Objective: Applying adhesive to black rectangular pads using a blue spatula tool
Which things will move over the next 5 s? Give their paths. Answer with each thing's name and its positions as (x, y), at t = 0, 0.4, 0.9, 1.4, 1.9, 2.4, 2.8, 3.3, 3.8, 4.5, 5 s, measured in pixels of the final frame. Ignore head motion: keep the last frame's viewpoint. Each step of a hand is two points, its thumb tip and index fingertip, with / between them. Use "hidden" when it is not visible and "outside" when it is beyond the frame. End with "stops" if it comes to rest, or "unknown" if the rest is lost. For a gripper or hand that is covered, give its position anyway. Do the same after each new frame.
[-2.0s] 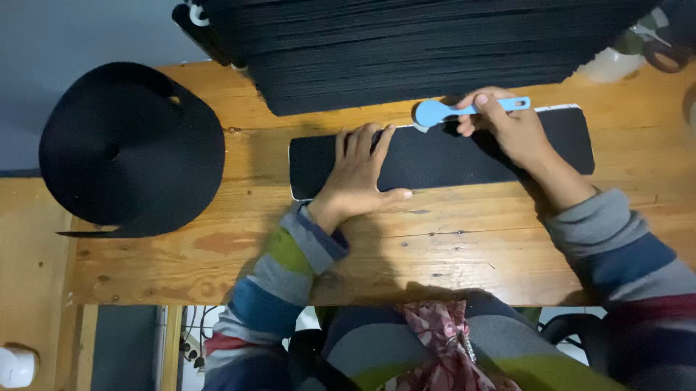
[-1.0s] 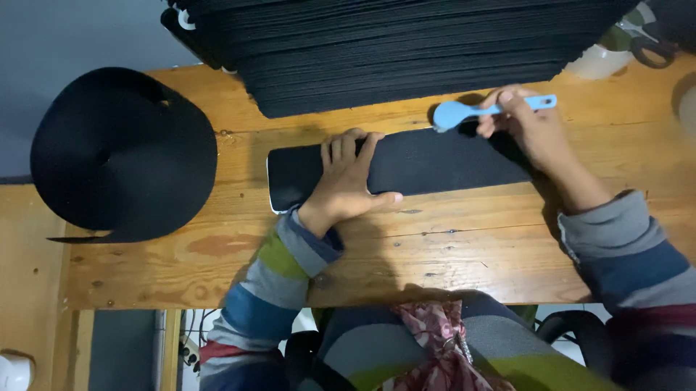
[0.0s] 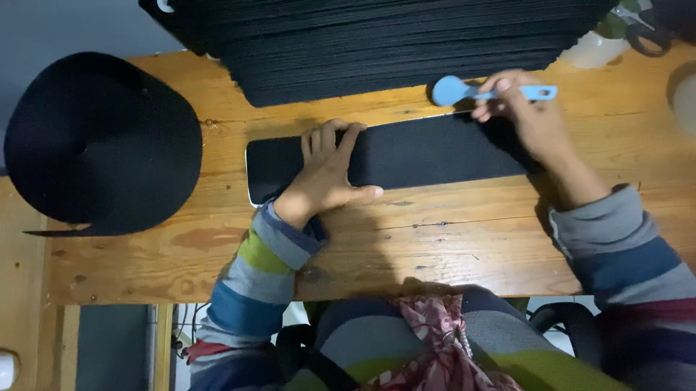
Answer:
blue long-handled brush: (492, 92) (480, 160) (483, 101) (477, 137) (485, 145) (513, 114) (521, 114) (545, 98) (551, 86) (535, 153) (520, 130)
black rectangular pad with white backing: (396, 155) (386, 155) (370, 153) (366, 154) (365, 154) (365, 155) (366, 154) (364, 157) stops
left hand: (381, 195)/(363, 128) (372, 195)/(354, 127) (403, 194)/(383, 113) (402, 184)/(383, 123) (399, 184)/(382, 121) (399, 185)/(382, 120) (400, 183)/(381, 117) (400, 185)/(379, 118) (401, 184)/(379, 117) (399, 184)/(376, 118) (396, 190)/(376, 124)
right hand: (499, 81)/(483, 91) (477, 144)/(467, 162) (491, 86)/(472, 93) (479, 118)/(471, 142) (490, 123)/(475, 150) (532, 99)/(505, 117) (538, 102)/(513, 117) (563, 85)/(540, 97) (567, 74)/(540, 95) (546, 136)/(533, 155) (530, 115)/(514, 131)

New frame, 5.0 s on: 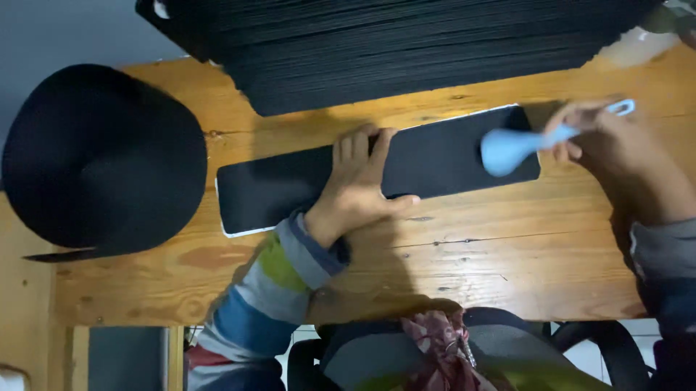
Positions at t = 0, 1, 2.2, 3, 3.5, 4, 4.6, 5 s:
blue long-handled brush: (555, 136) (560, 97) (584, 155) (577, 92) (571, 94) (548, 101) (563, 91) (580, 147)
left hand: (415, 203)/(392, 132) (458, 204)/(439, 114) (462, 188)/(449, 125) stops
right hand: (567, 119)/(547, 137) (583, 84)/(563, 88) (586, 133)/(575, 159) (600, 73)/(569, 92) (595, 77)/(564, 96) (572, 84)/(536, 96) (589, 74)/(558, 84) (582, 120)/(566, 146)

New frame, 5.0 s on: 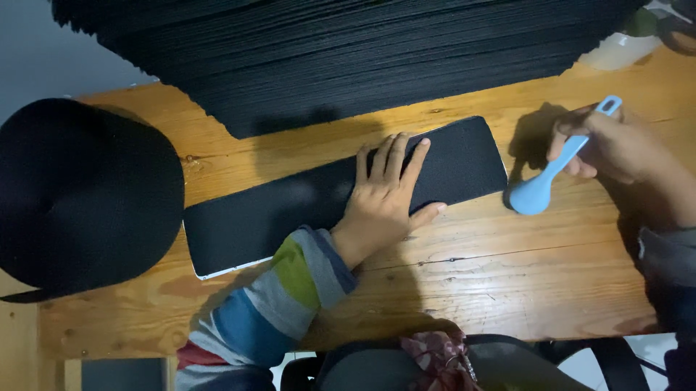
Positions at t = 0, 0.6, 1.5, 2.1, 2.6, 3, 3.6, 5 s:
blue long-handled brush: (565, 156) (562, 128) (551, 149) (552, 123) (529, 107) (551, 180) (542, 185) (538, 180)
right hand: (566, 129)/(551, 155) (578, 98)/(554, 127) (564, 126)/(542, 150) (576, 98)/(544, 119) (551, 97)/(521, 102) (559, 153)/(541, 179) (553, 158)/(534, 186) (553, 150)/(538, 184)

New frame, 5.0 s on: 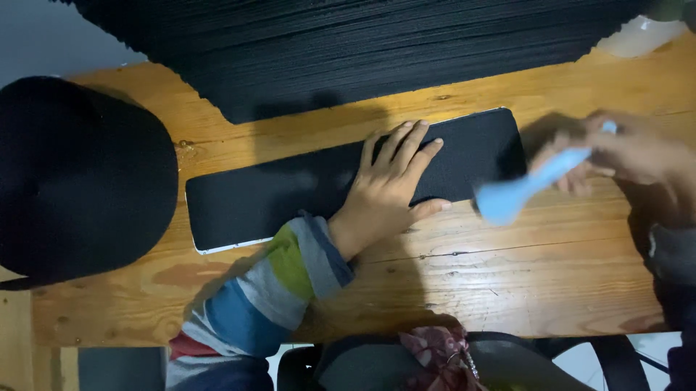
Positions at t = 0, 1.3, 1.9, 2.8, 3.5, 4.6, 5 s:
blue long-handled brush: (547, 174) (550, 172) (539, 133) (549, 199) (543, 178) (545, 183) (542, 146)
black rectangular pad with white backing: (357, 180) (365, 174) (367, 175) (375, 170) (382, 167) (391, 165) (393, 163)
left hand: (450, 203)/(437, 143) (441, 205)/(443, 143) (435, 205)/(434, 142) (435, 203)/(435, 137) (438, 201)/(435, 138) stops
right hand: (565, 142)/(546, 178) (565, 142)/(542, 168) (559, 103)/(530, 126) (552, 172)/(532, 204) (555, 149)/(534, 176) (551, 164)/(532, 182) (562, 129)/(536, 144)

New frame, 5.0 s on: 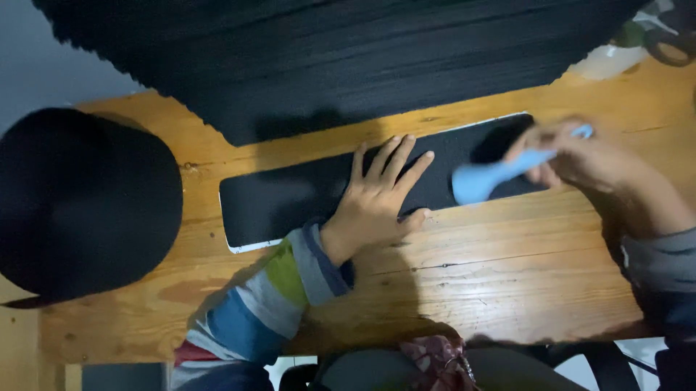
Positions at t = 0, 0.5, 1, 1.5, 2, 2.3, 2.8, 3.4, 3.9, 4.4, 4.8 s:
blue long-handled brush: (521, 164) (510, 120) (502, 113) (512, 115) (530, 177) (511, 102) (513, 139) (486, 106) (489, 111) (498, 199) (485, 114)
black rectangular pad with white backing: (384, 181) (388, 184) (391, 177) (391, 179) (392, 171) (392, 170) (395, 170) (396, 171) stops
left hand: (427, 213)/(430, 156) (423, 212)/(428, 154) (418, 205)/(423, 147) (415, 213)/(406, 151) (396, 209)/(394, 148) (398, 205)/(392, 147) (398, 206)/(394, 149) (401, 209)/(396, 148) (404, 204)/(398, 147) (403, 206)/(398, 149) (406, 210)/(399, 146)
right hand: (537, 148)/(515, 162) (529, 109)/(503, 116) (519, 99)/(497, 105) (535, 101)/(521, 110) (536, 160)/(519, 177) (531, 89)/(509, 94) (529, 119)/(505, 133) (503, 92)/(482, 96) (504, 95)/(482, 104) (496, 185)/(486, 204) (502, 100)/(480, 106)

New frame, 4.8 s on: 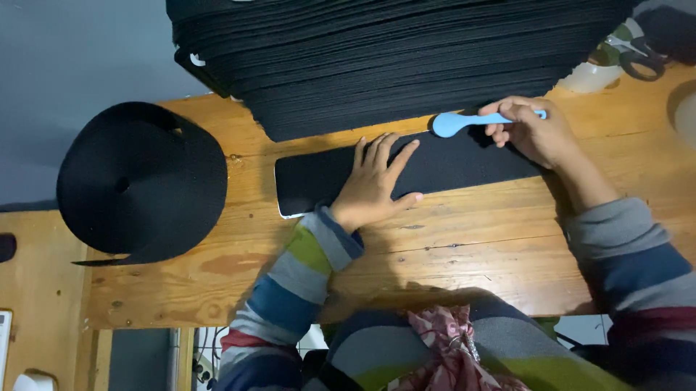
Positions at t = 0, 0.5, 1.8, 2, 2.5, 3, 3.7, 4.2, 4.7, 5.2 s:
blue long-handled brush: (487, 119) (500, 118) (595, 118) (555, 118) (533, 142) (533, 142) (530, 145) (550, 109) (500, 152) (491, 120)
black rectangular pad with white backing: (416, 164) (425, 167) (433, 164) (432, 165) (433, 163) (432, 163) (430, 163) (434, 164) (432, 162) (443, 163)
left hand: (420, 197)/(416, 142) (400, 200)/(394, 148) (402, 201)/(397, 149) (402, 202)/(397, 149) (404, 201)/(397, 149) (403, 203)/(397, 149) (415, 198)/(414, 148) (423, 195)/(425, 154) (423, 194)/(425, 151) (434, 194)/(433, 151)
right hand: (501, 108)/(483, 113) (515, 107)/(497, 113) (661, 51)/(609, 113) (518, 119)/(510, 130) (473, 150)/(471, 122) (474, 149)/(469, 123) (471, 150)/(473, 123) (576, 68)/(522, 103) (496, 120)/(482, 162) (488, 113)/(469, 121)

